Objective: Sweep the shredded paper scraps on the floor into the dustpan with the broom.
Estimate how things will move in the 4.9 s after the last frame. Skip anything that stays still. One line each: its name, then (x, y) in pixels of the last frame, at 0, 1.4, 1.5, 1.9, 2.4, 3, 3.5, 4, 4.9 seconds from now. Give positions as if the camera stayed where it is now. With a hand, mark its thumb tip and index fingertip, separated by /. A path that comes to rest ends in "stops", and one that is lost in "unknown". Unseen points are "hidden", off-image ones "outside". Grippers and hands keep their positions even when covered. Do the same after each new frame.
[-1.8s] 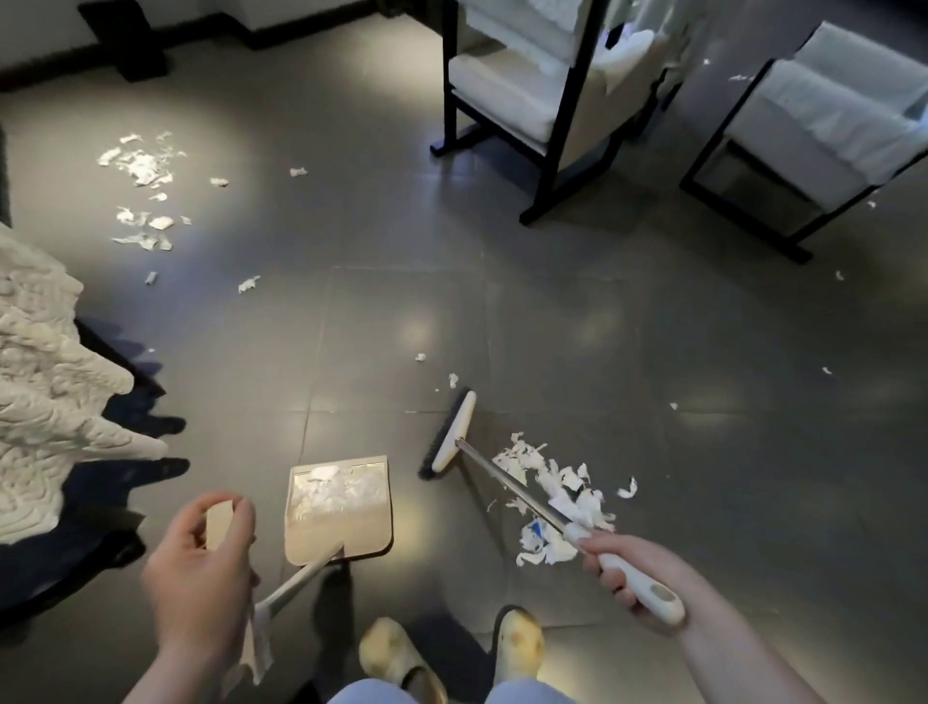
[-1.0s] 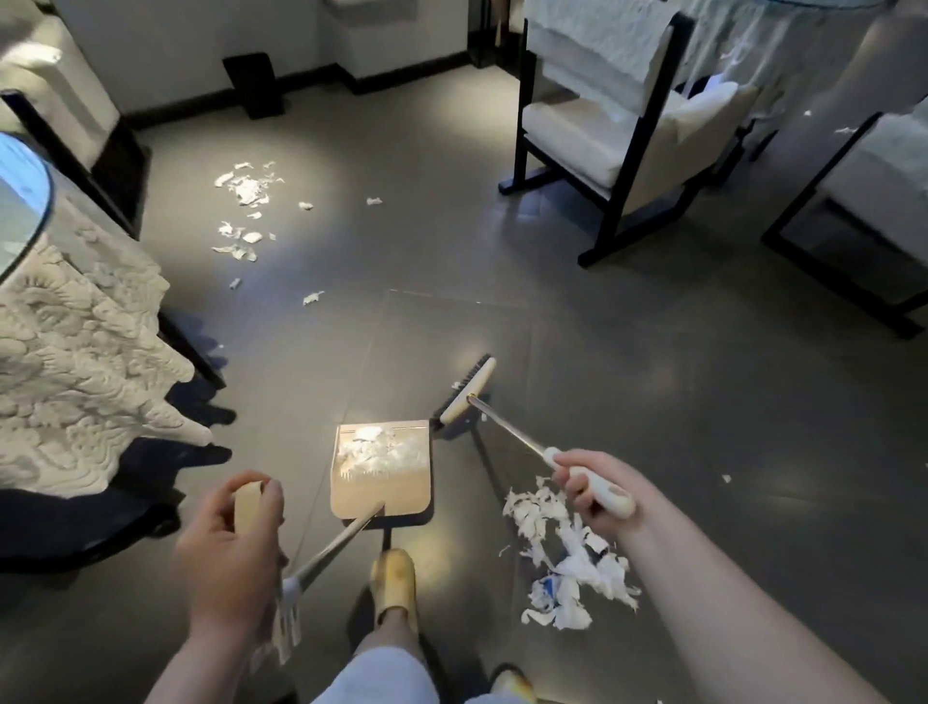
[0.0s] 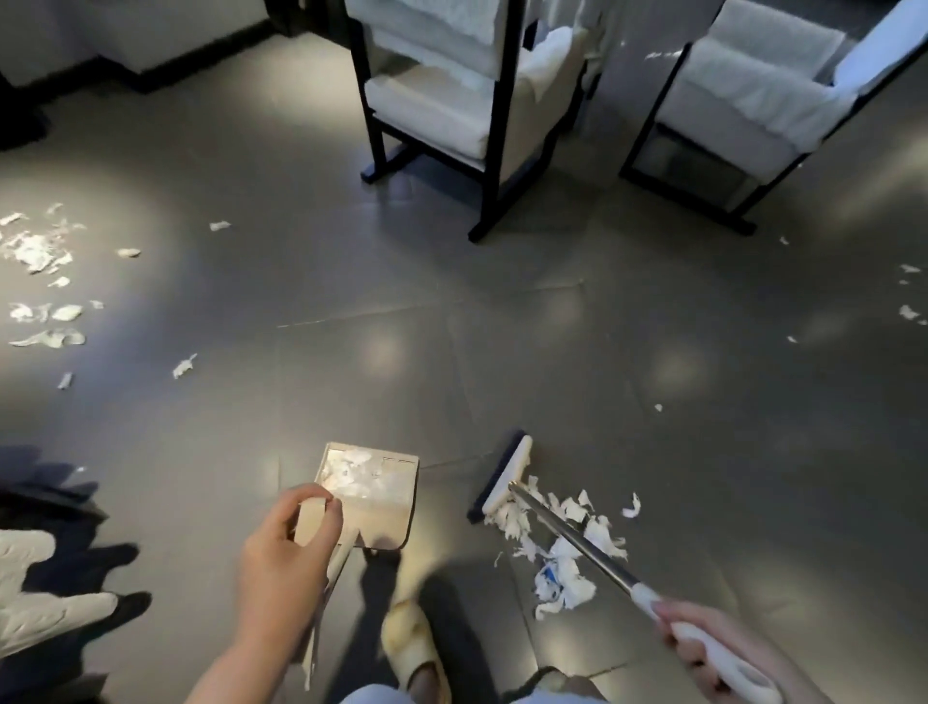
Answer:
white broom with metal handle: (587, 549) (921, 570) outside outside outside outside (670, 656) (635, 693) outside
beige long-handled dustpan: (367, 508) (773, 523) (775, 540) (721, 644) outside outside outside (519, 690) outside
pile of shredded white paper scraps: (561, 547) (769, 562) (769, 562) (738, 633) (654, 618) (654, 618) (612, 606) (569, 633) outside
left hand: (336, 506)/(337, 500) (698, 495)/(700, 491) (707, 505)/(707, 503) (611, 613)/(624, 617) outside outside (470, 653)/(473, 665) (470, 574)/(466, 577) (455, 688)/outside
right hand: (648, 612)/(652, 631) outside/(915, 605) outside outside outside outside outside outside outside

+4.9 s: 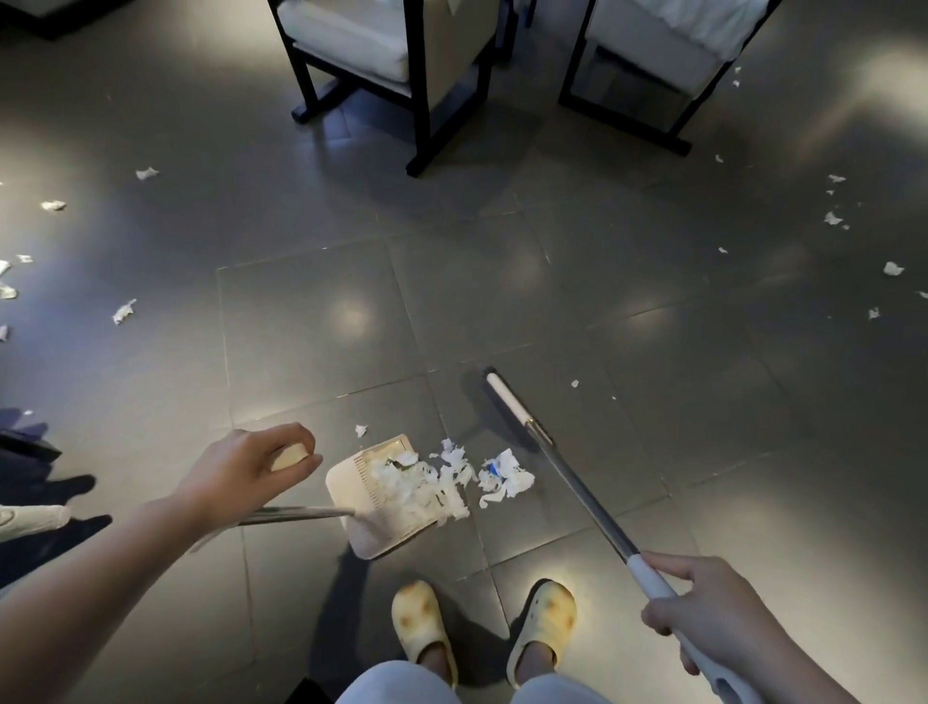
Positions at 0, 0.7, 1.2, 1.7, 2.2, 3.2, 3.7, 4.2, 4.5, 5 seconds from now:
white broom with metal handle: (602, 520) (474, 553) (442, 566) (526, 498) (538, 474) (424, 479) (337, 565) (352, 508) (357, 515) (399, 486)
beige long-handled dustpan: (378, 502) (367, 513) (357, 544) (400, 555) (430, 570) (343, 668) outside outside (272, 677) (280, 659)
pile of shredded white paper scraps: (450, 479) (397, 498) (381, 514) (395, 514) (423, 529) (331, 620) (273, 700) (269, 652) (280, 626) (285, 613)
left hand: (318, 459)/(305, 466) (342, 436)/(333, 435) (293, 460)/(287, 468) (311, 533)/(312, 550) (317, 545)/(315, 558) outside outside (170, 691)/(179, 702) (178, 631)/(181, 642) (195, 616)/(194, 631)
right hand: (653, 624)/(632, 557) (506, 638)/(496, 577) (500, 654)/(481, 584) (606, 546)/(548, 495) (599, 509)/(565, 481) (494, 501)/(454, 475) (389, 565)/(374, 563) (421, 522)/(383, 509) (409, 535)/(383, 521) (470, 518)/(458, 517)

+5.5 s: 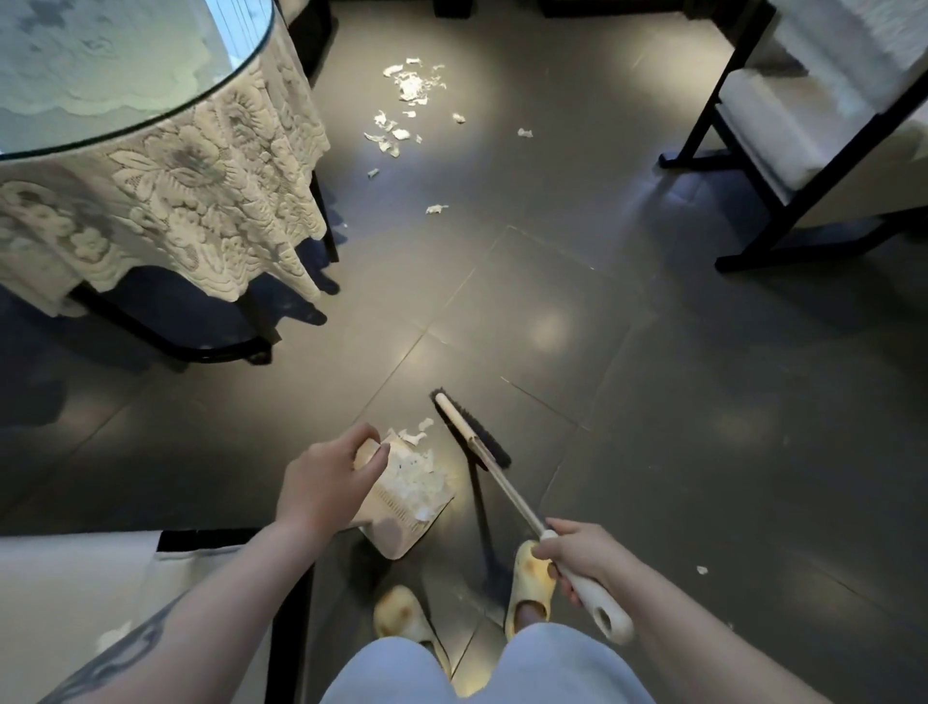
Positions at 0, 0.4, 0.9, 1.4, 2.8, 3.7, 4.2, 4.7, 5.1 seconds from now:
white broom with metal handle: (522, 505) (526, 450) (484, 495) (517, 472) (500, 543) (486, 538) (425, 526) (498, 554) (508, 543)
beige long-handled dustpan: (399, 504) (402, 514) (381, 534) (381, 513) (349, 550) (334, 565) (324, 564) (334, 539) (337, 531)
pile of shredded white paper scraps: (412, 480) (419, 485) (393, 508) (396, 484) (361, 521) (346, 533) (333, 533) (354, 511) (359, 511)
left hand: (386, 445)/(377, 455) (350, 478)/(343, 493) (320, 489)/(317, 502) (347, 453)/(338, 468) (318, 471)/(310, 484) (288, 490)/(284, 504) (273, 492)/(269, 510) (289, 457)/(281, 469) (290, 447)/(280, 454)
right hand: (541, 555)/(545, 516) (550, 504)/(530, 471) (531, 532)/(503, 505) (535, 509)/(540, 503) (522, 581)/(506, 553) (506, 579)/(495, 557) (452, 578)/(442, 553) (528, 606)/(507, 570) (515, 582)/(522, 556)

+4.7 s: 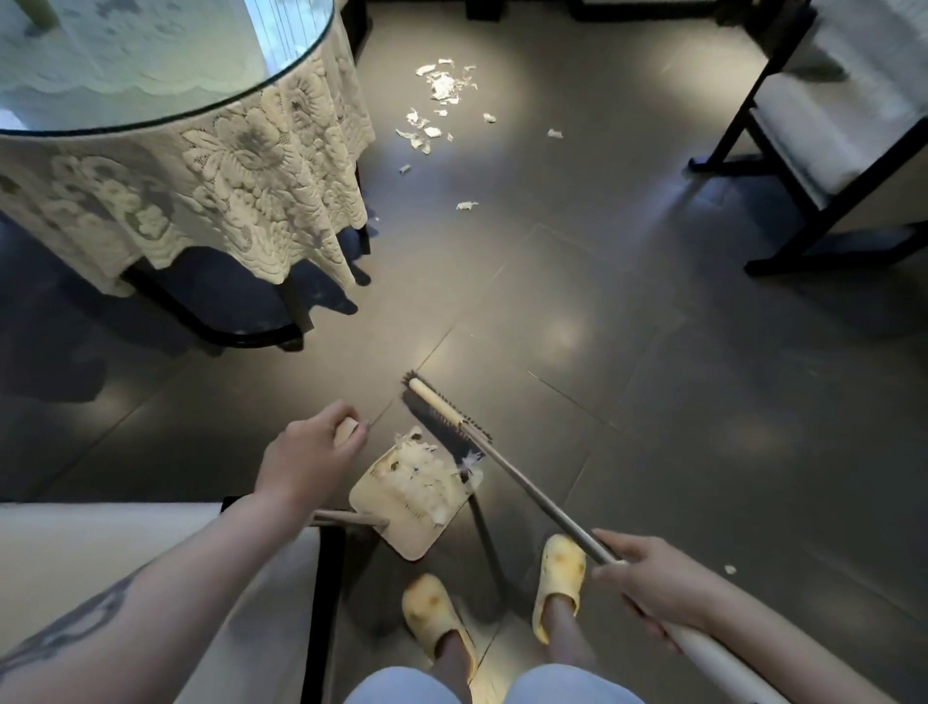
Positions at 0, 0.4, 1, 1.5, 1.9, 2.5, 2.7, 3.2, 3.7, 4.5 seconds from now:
white broom with metal handle: (568, 523) (567, 519) (538, 540) (614, 474) (669, 439) (523, 443) (473, 454) (529, 540) (593, 518) (643, 265)
beige long-handled dustpan: (407, 502) (409, 495) (428, 494) (490, 475) (527, 499) (458, 597) (428, 599) (443, 591) (533, 550) (597, 289)
pile of shredded white paper scraps: (426, 476) (429, 477) (440, 475) (477, 448) (516, 467) (446, 566) (416, 564) (466, 551) (519, 536) (587, 269)
left hand: (365, 420)/(357, 432) (365, 412)/(354, 418) (372, 425)/(366, 438) (402, 456)/(413, 480) (428, 517)/(442, 535) (361, 583)/(378, 599) (327, 562)/(340, 582) (349, 552)/(375, 599) (465, 517)/(496, 555) (549, 233)/(558, 272)
right hand: (601, 573)/(579, 538) (578, 554)/(579, 533) (565, 578)/(548, 538) (679, 515)/(640, 494) (711, 457)/(684, 444) (545, 460)/(520, 431) (498, 473)/(490, 462) (574, 562)/(558, 567) (646, 551)/(621, 544) (651, 278)/(662, 281)

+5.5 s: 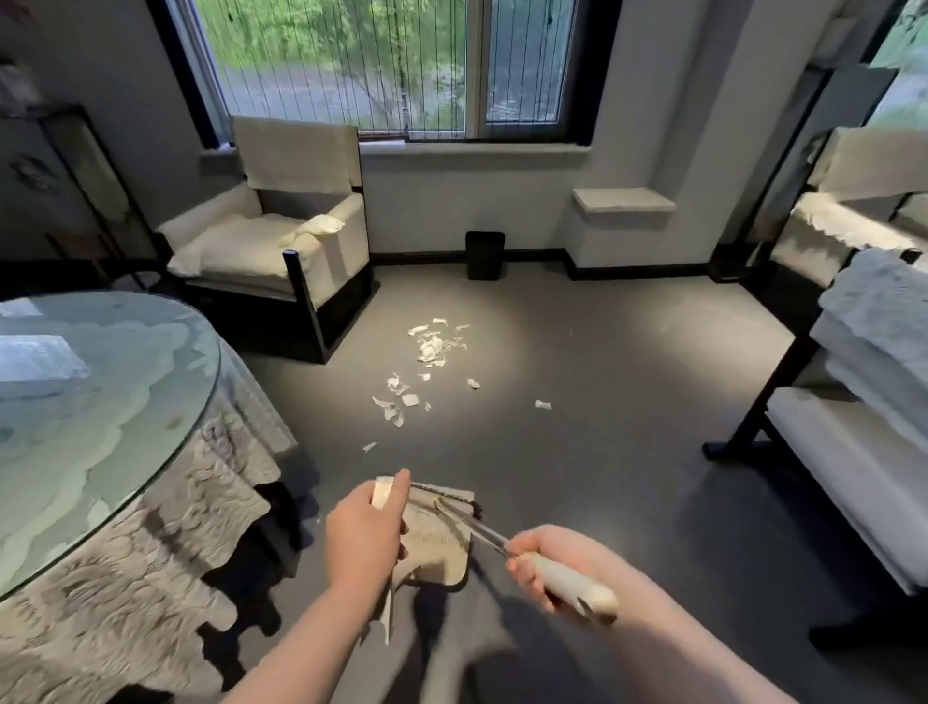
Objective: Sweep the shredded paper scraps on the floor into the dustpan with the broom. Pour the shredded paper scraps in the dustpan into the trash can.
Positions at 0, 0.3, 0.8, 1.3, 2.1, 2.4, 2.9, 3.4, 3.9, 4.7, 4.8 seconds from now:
white broom with metal handle: (497, 541) (506, 428) (502, 317) (537, 260) (527, 203) (533, 181) (544, 165) (537, 167) (532, 166) (523, 165) (522, 166)
beige long-handled dustpan: (434, 543) (467, 423) (472, 307) (514, 243) (499, 191) (499, 173) (507, 165) (499, 175) (497, 180) (488, 189) (487, 186)
pile of shredded white paper scraps: (432, 523) hidden hidden hidden (499, 188) (499, 169) (507, 162) (499, 173) (501, 179) (492, 187) (491, 185)
left hand: (403, 471)/(396, 522) (442, 369)/(440, 407) (463, 269)/(462, 293) (507, 216)/(504, 234) (488, 177)/(487, 189) (488, 164)/(487, 175) (494, 160)/(497, 167) (490, 167)/(488, 174) (492, 164)/(486, 174) (468, 182)/(468, 184) (470, 180)/(471, 182)
right hand: (508, 559)/(514, 569) (516, 439)/(520, 438) (506, 327)/(508, 327) (540, 267)/(539, 266) (536, 205)/(533, 209) (540, 181)/(538, 185) (553, 162)/(547, 168) (548, 164)/(544, 171) (540, 164)/(538, 169) (533, 163)/(530, 167) (532, 164)/(529, 168)

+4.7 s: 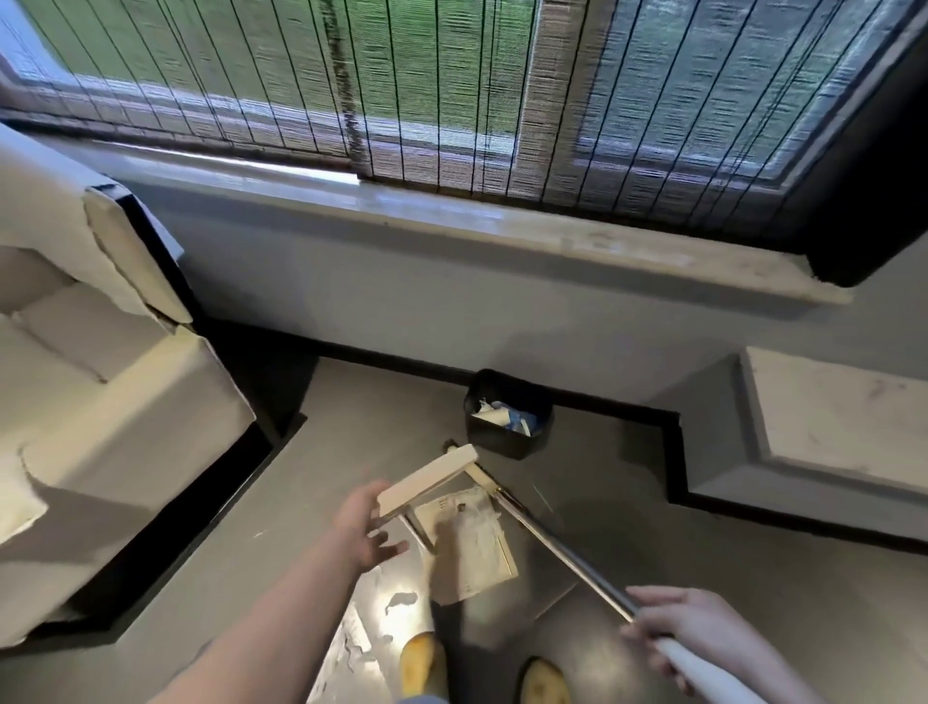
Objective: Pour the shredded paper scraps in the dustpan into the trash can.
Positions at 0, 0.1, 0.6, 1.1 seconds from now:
white broom with metal handle: (597, 584) (593, 583) (585, 584) (634, 636)
beige long-handled dustpan: (457, 546) (455, 543) (448, 528) (478, 561)
pile of shredded white paper scraps: (476, 540) (471, 537) (460, 525) (497, 546)
left hand: (401, 493)/(398, 503) (405, 496)/(410, 503) (429, 497)/(435, 502) (468, 624)/(464, 632)
right hand: (635, 650)/(621, 608) (632, 653)/(618, 608) (618, 655)/(612, 610) outside/(654, 654)

